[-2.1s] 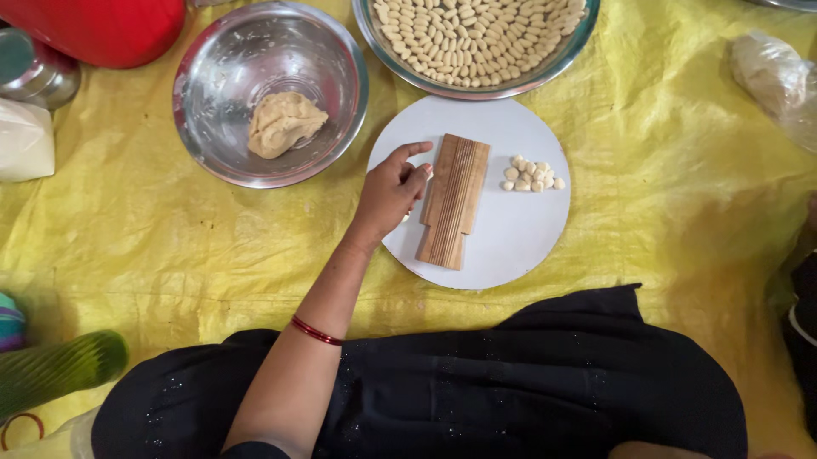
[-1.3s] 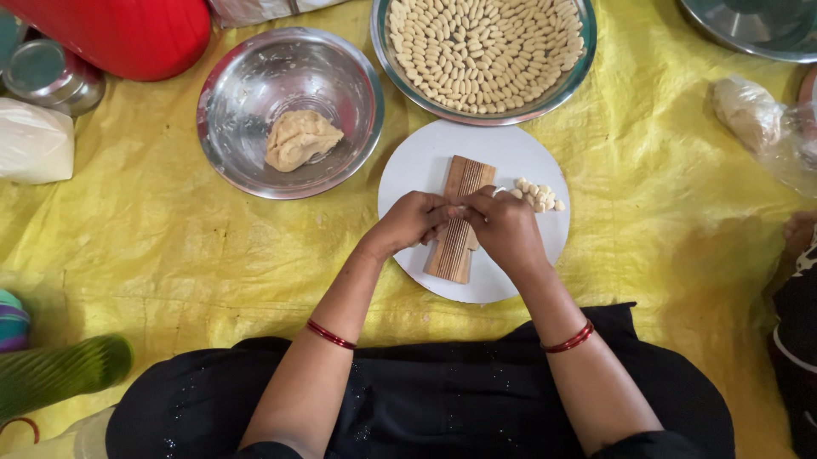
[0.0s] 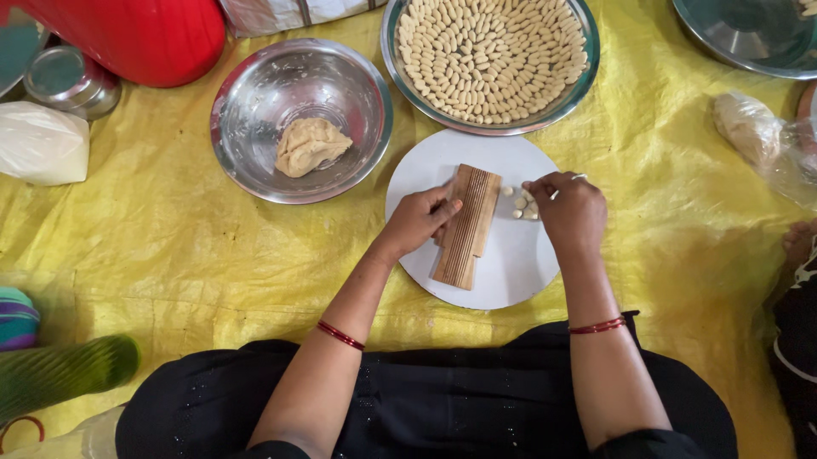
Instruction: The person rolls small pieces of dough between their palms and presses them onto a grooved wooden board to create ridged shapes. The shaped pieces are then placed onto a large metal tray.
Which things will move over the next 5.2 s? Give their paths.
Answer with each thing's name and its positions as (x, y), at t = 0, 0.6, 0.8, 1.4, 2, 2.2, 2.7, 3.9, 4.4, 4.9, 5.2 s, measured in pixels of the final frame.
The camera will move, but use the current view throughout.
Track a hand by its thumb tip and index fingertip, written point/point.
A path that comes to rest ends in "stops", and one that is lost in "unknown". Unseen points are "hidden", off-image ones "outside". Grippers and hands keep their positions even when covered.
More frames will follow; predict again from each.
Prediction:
left hand: (461, 203)/(456, 180) (460, 221)/(463, 212) (459, 220)/(456, 231) (452, 205)/(449, 222) (459, 213)/(459, 181) (456, 220)/(458, 181) (455, 217)/(449, 234) (457, 209)/(445, 164) (465, 223)/(465, 236) (464, 221)/(456, 240) (461, 215)/(450, 234)
right hand: (525, 183)/(538, 186) (465, 220)/(462, 213) (468, 218)/(468, 218) (534, 185)/(521, 193) (472, 220)/(467, 199) (451, 233)/(447, 213) (460, 222)/(462, 222) (450, 228)/(448, 211) (467, 218)/(463, 201) (466, 223)/(468, 222) (487, 219)/(480, 230)

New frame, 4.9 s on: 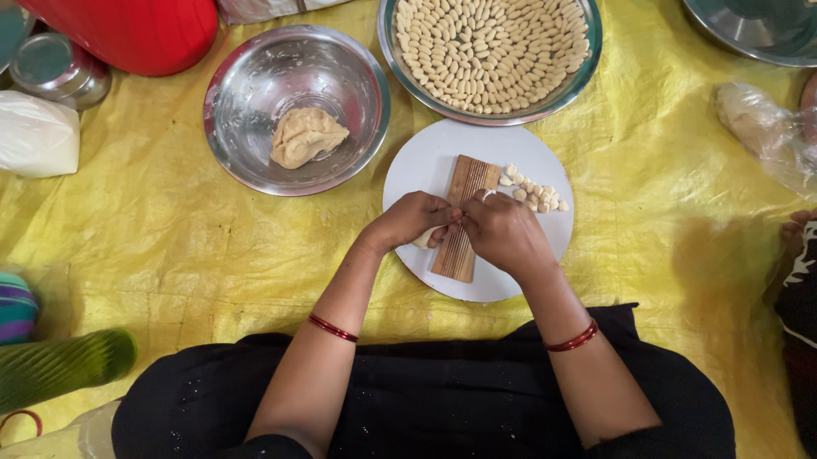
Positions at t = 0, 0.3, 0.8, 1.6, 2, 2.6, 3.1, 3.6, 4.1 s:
small lump of dough: (425, 236) (428, 237) (415, 196) (432, 239) (425, 238) (410, 202) (438, 216) (431, 236) (423, 228)
left hand: (461, 213)/(453, 233) (458, 207)/(447, 226) (414, 161)/(430, 178) (463, 208)/(463, 198) (460, 214)/(458, 235) (431, 174)/(428, 193) (458, 186)/(462, 176) (466, 208)/(467, 193) (459, 202)/(453, 227)
right hand: (464, 215)/(465, 215) (485, 212)/(478, 223) (546, 172)/(546, 167) (459, 225)/(458, 211) (467, 220)/(460, 213) (546, 187)/(538, 194) (549, 165)/(553, 161) (459, 219)/(459, 207) (464, 219)/(455, 202)

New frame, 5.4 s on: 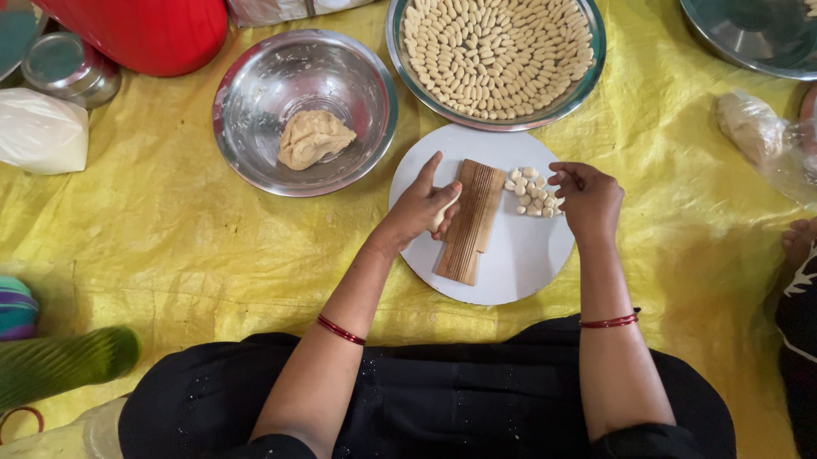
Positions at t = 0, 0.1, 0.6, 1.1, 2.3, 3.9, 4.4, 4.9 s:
small lump of dough: (440, 214) (446, 221) (444, 232) (438, 235) (422, 170) stops
small dough piece: hidden hidden hidden hidden (557, 159) hidden hidden (436, 220)
left hand: (460, 186)/(437, 158) (467, 195)/(442, 161) (473, 208)/(462, 186) (472, 210)/(466, 232) (416, 188)/(421, 154) (457, 197)/(515, 185) (450, 182)/(497, 207) (396, 155)/(456, 145)
right hand: (561, 178)/(555, 169) (551, 181)/(541, 170) (470, 214)/(472, 206) (479, 223)/(468, 207) (571, 156)/(550, 160) (488, 209)/(527, 195) (435, 239)/(430, 195) (441, 229)/(449, 214)

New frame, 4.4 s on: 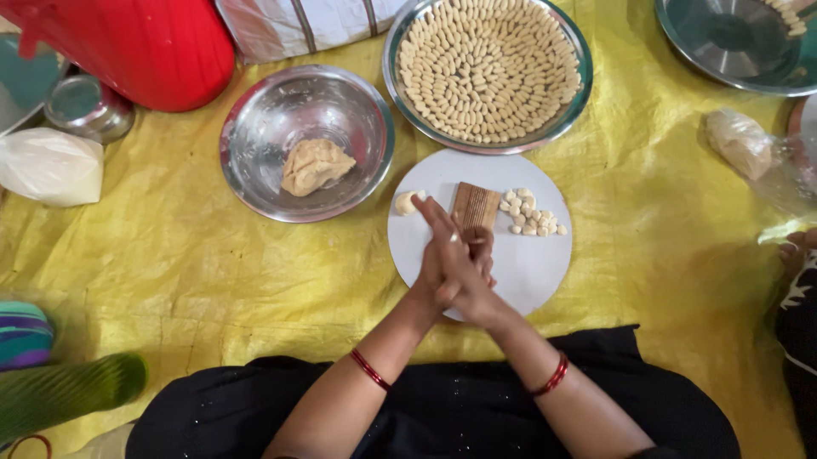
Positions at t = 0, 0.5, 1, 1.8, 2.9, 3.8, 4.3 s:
grooved wooden board: (470, 233) (470, 233) (466, 245) (460, 285) (454, 277) (450, 277) (453, 268)
small dough piece: hidden (428, 248) (505, 197) (477, 239) (467, 212) (477, 171) (477, 171)
left hand: (441, 210)/(487, 234) (388, 186)/(446, 175) (471, 259)/(464, 203) (472, 313)/(450, 237) (467, 321)/(452, 236) (464, 316)/(450, 234) (476, 226)/(468, 210)
right hand: (426, 267)/(421, 224) (432, 257)/(440, 241) (505, 200)/(502, 192) (471, 235)/(484, 228) (476, 200)/(476, 198) (518, 214)/(512, 199) (512, 236)/(514, 224)

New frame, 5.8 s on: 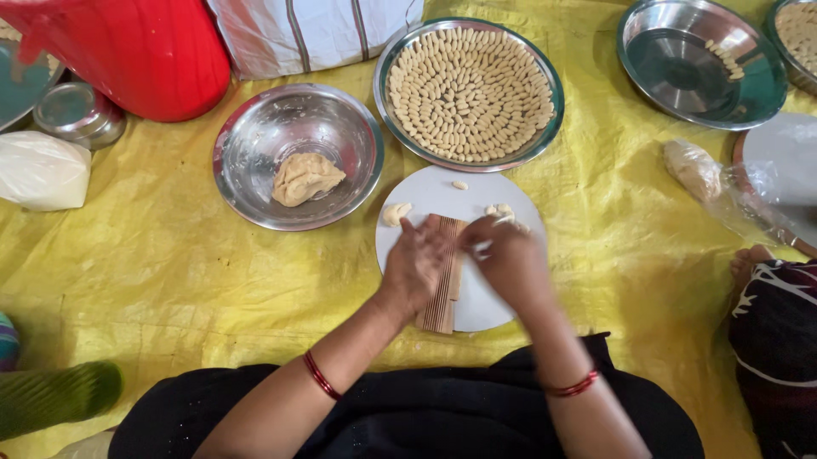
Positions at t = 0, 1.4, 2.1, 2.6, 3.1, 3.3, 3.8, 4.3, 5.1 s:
grooved wooden board: (443, 274) (443, 274) (443, 274) (443, 274) (432, 278) (436, 273) (430, 281) (429, 278) (422, 290)
small dough piece: hidden hidden (454, 269) (461, 250) (462, 236) (453, 242) (442, 243) (449, 225) (469, 195)
left hand: (411, 220)/(436, 217) (430, 248)/(460, 272) (414, 220)/(469, 231) (420, 222)/(456, 234) (440, 264)/(437, 255) (426, 283)/(426, 275) (429, 275)/(431, 259) (435, 275)/(432, 251) (434, 281)/(433, 251)
right hand: (469, 244)/(471, 232) (387, 337)/(378, 251) (477, 248)/(445, 197) (465, 225)/(462, 211) (461, 236)/(466, 227) (453, 245)/(460, 231) (443, 247)/(455, 221) (449, 219)/(465, 197) (532, 251)/(547, 236)

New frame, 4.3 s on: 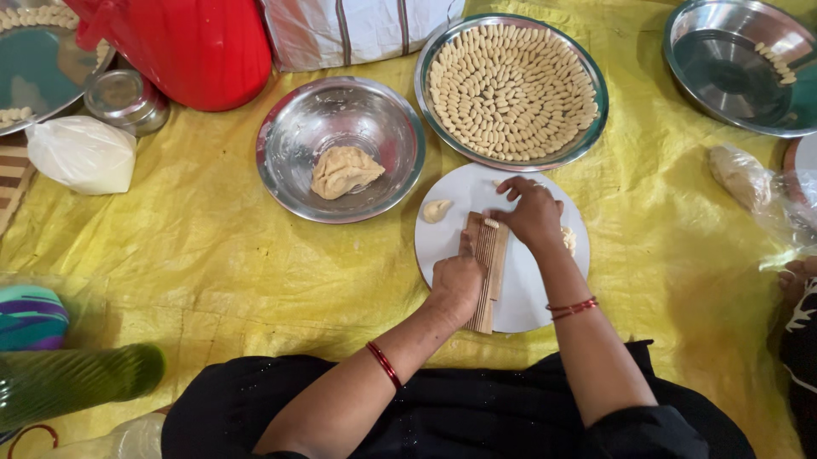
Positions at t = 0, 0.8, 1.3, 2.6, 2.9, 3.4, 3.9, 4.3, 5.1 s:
grooved wooden board: (484, 273) (490, 284) (509, 295) (509, 295) (509, 295) (509, 295) (495, 274) (489, 269) (475, 265)
small dough piece: (492, 223) (514, 194) (514, 194) (514, 194) (514, 194) (514, 194) (514, 194) (514, 194) hidden
small dough piece: hidden (570, 246) (524, 253) hidden (480, 290) (474, 263) (494, 248) (488, 244) (491, 223)
left hand: (469, 272)/(467, 249) (469, 279)/(469, 249) (484, 220)/(494, 214) (472, 227)/(504, 277) (450, 224)/(511, 235) (448, 203)/(486, 205) (481, 303)/(470, 237) (470, 283)/(474, 236) (456, 283)/(467, 236)
right hand: (487, 218)/(504, 197) (568, 255)/(584, 241) (536, 261)/(534, 241) (443, 309)/(455, 236) (513, 246)/(485, 209) (476, 263)/(480, 255) (492, 249)/(500, 240) (485, 246)/(499, 227) (495, 225)/(508, 202)

